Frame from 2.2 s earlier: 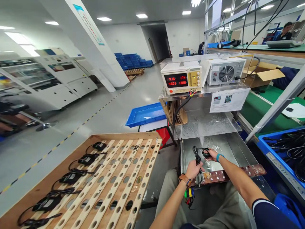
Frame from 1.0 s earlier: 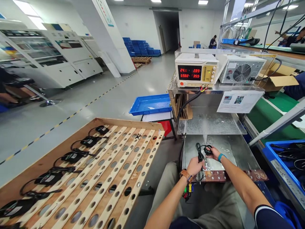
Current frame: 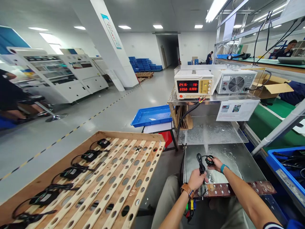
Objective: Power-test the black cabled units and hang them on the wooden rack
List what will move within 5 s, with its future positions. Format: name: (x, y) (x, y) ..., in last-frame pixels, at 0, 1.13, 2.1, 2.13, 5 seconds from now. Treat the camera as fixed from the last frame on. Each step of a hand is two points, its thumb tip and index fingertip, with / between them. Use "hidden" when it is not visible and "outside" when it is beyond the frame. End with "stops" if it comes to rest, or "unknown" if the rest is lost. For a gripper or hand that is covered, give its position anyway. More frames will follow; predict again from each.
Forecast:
black pump unit with cable: (209, 160) (209, 161) (209, 160) (209, 160) (150, 175)
left hand: (206, 172)/(206, 177) (207, 173)/(208, 176) (203, 161)/(205, 163) (203, 159)/(205, 162) (158, 178)/(153, 167)

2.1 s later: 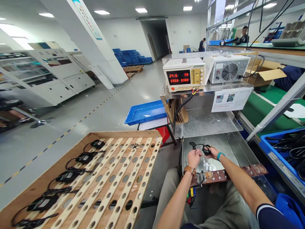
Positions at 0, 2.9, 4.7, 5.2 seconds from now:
black pump unit with cable: (206, 150) (147, 171) hidden hidden
left hand: (199, 150)/(201, 152) (155, 172)/(149, 162) unknown

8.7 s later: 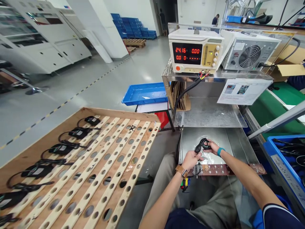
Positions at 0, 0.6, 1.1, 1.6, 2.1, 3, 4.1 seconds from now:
left hand: (203, 153)/(203, 158) (204, 157)/(203, 160) (204, 155)/(203, 162) (205, 155)/(203, 158) (203, 158)/(200, 157) (201, 142)/(201, 142) (213, 153)/(215, 145)
right hand: (204, 143)/(205, 140) (205, 142)/(205, 140) (204, 144)/(204, 141) (205, 140)/(205, 140) (203, 142)/(204, 141) (211, 135)/(208, 137) (212, 136)/(207, 143)

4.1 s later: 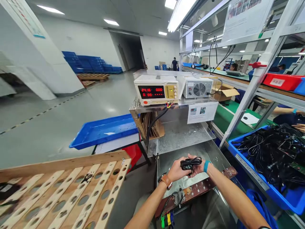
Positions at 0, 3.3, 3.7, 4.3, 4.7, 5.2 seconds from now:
black pump unit with cable: hidden hidden hidden outside hidden (194, 183)
small black pump head cover: hidden hidden (210, 161) (211, 163) (211, 164) (197, 169)

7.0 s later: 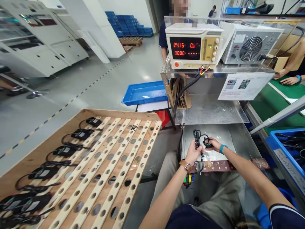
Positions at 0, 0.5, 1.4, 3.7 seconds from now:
left hand: (204, 145)/(200, 142) (205, 148)/(201, 144) (206, 149)/(201, 146) (228, 136)/(222, 130)

